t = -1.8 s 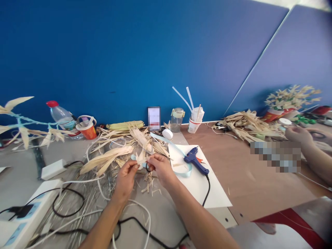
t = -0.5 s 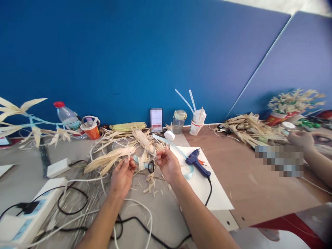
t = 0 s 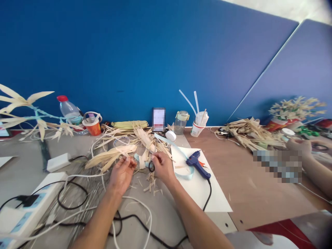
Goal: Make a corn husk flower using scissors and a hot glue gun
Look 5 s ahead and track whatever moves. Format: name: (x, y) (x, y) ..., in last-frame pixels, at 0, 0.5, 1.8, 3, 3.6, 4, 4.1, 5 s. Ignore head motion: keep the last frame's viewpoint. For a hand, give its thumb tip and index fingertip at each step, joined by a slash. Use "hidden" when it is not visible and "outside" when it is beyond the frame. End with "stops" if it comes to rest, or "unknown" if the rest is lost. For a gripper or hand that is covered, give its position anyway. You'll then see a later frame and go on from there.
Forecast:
black-handled scissors: (151, 164) (151, 164) (151, 164) (151, 164) (151, 164) (158, 162) (158, 161) (161, 161)
small corn husk petal piece: (127, 157) (126, 157) (128, 154) (142, 155) (130, 155) stops
left hand: (132, 157)/(130, 159) (132, 157)/(131, 159) (130, 156)/(130, 159) (141, 160)/(139, 161) (139, 158)/(133, 162) stops
right hand: (154, 156)/(151, 158) (152, 159)/(149, 158) (139, 169)/(143, 166) (149, 160)/(147, 163) (161, 156)/(159, 155) (156, 162)/(160, 157) (155, 164)/(160, 158) (158, 165)/(160, 157)

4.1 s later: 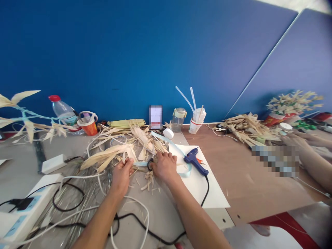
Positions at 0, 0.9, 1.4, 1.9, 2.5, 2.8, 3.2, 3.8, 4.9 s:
black-handled scissors: (153, 161) (155, 160) (160, 147) (144, 161) (139, 167) (137, 169) (137, 168) (138, 167) (136, 169)
left hand: (135, 158)/(129, 164) (135, 158)/(129, 163) (135, 158)/(128, 162) (132, 157)/(127, 161) (128, 156)/(122, 162) (130, 157)/(123, 164) stops
right hand: (152, 163)/(157, 157) (155, 164)/(158, 156) (158, 149)/(160, 145) (142, 166)/(141, 157) (140, 175)/(138, 168) (138, 177)/(137, 174) (136, 174)/(137, 174) (137, 172)/(134, 170) (138, 176)/(136, 173)

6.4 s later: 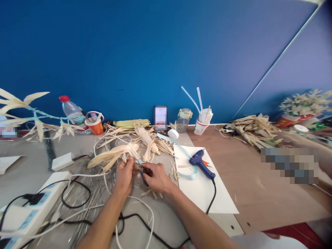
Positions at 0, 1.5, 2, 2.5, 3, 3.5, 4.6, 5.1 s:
black-handled scissors: (142, 169) (142, 170) (146, 169) (147, 169) (160, 153) (157, 156) stops
small corn husk petal piece: (128, 156) (126, 155) (134, 157) (135, 157) (146, 163) (142, 157) (131, 157) (128, 155)
left hand: (135, 156)/(131, 164) (135, 157)/(130, 161) (141, 159)/(135, 166) (142, 160)/(138, 166) (149, 169)/(146, 173) (146, 163)/(144, 167) (141, 159)/(138, 161) (137, 159)/(134, 162)
right hand: (141, 174)/(138, 173) (140, 177)/(139, 171) (139, 170)/(138, 167) (141, 168)/(140, 166) (153, 158)/(156, 150) (150, 161)/(153, 152) (154, 161)/(157, 152) (153, 160)/(152, 152)

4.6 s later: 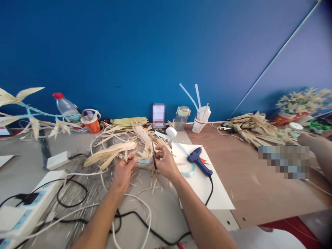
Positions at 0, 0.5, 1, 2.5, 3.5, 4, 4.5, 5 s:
black-handled scissors: (154, 156) (154, 156) (158, 151) (146, 165) (144, 167) (144, 167) (146, 167) (152, 167)
small corn husk petal piece: (128, 156) (126, 153) (132, 155) (121, 155) stops
left hand: (138, 157)/(135, 159) (135, 157)/(131, 160) (140, 159)/(137, 163) (130, 154)/(124, 162) (129, 155)/(123, 162) stops
right hand: (152, 159)/(155, 150) (151, 158)/(150, 150) (153, 154)/(154, 146) (145, 170)/(144, 164) (144, 174)/(144, 170) (145, 173)/(143, 169) (146, 173)/(144, 169) (149, 173)/(149, 169)

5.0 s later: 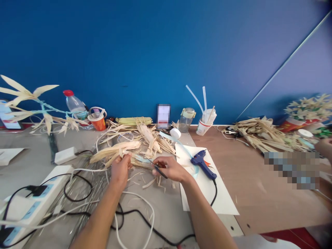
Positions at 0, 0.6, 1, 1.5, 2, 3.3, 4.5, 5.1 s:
black-handled scissors: (156, 167) (156, 172) (156, 173) (156, 173) (157, 174) (163, 148) (161, 149) (163, 143)
small corn husk petal piece: (123, 153) (124, 153) (125, 154) (127, 154) (128, 155) (132, 155) (136, 155) (137, 156)
left hand: (133, 153)/(125, 160) (133, 155)/(126, 160) (135, 156)/(128, 159) (136, 157)/(131, 161) (136, 157)/(132, 161) (141, 156)/(135, 161) (144, 158)/(139, 162) (145, 158)/(140, 163)
right hand: (153, 172)/(153, 169) (155, 177)/(153, 172) (155, 177)/(152, 174) (157, 178)/(155, 177) (159, 180)/(155, 178) (165, 154)/(164, 147) (163, 154)/(163, 145) (162, 153)/(161, 144)

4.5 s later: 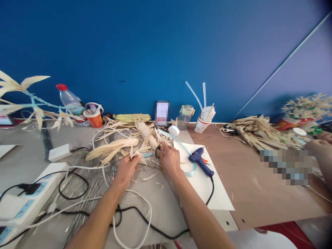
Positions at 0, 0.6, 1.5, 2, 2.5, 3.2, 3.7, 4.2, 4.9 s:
black-handled scissors: (159, 147) (161, 141) (161, 145) (159, 142) (157, 150) (154, 150) (149, 150) stops
small corn husk petal piece: (133, 153) (135, 153) (135, 153) (135, 153) (135, 153) (135, 153) (132, 152) (137, 155) (145, 154)
left hand: (142, 156)/(137, 159) (143, 156)/(138, 161) (142, 156)/(140, 160) (142, 156)/(140, 159) (142, 155)/(140, 159) (142, 156)/(142, 157) (140, 154)/(137, 159) (145, 157)/(141, 162) (146, 157)/(149, 153)
right hand: (161, 151)/(161, 143) (160, 151)/(159, 142) (162, 152)/(161, 147) (158, 152)/(156, 149) (158, 153)/(159, 155) (158, 153)/(157, 153) (155, 151)/(151, 154) (146, 162)/(138, 159) (157, 151)/(156, 153)

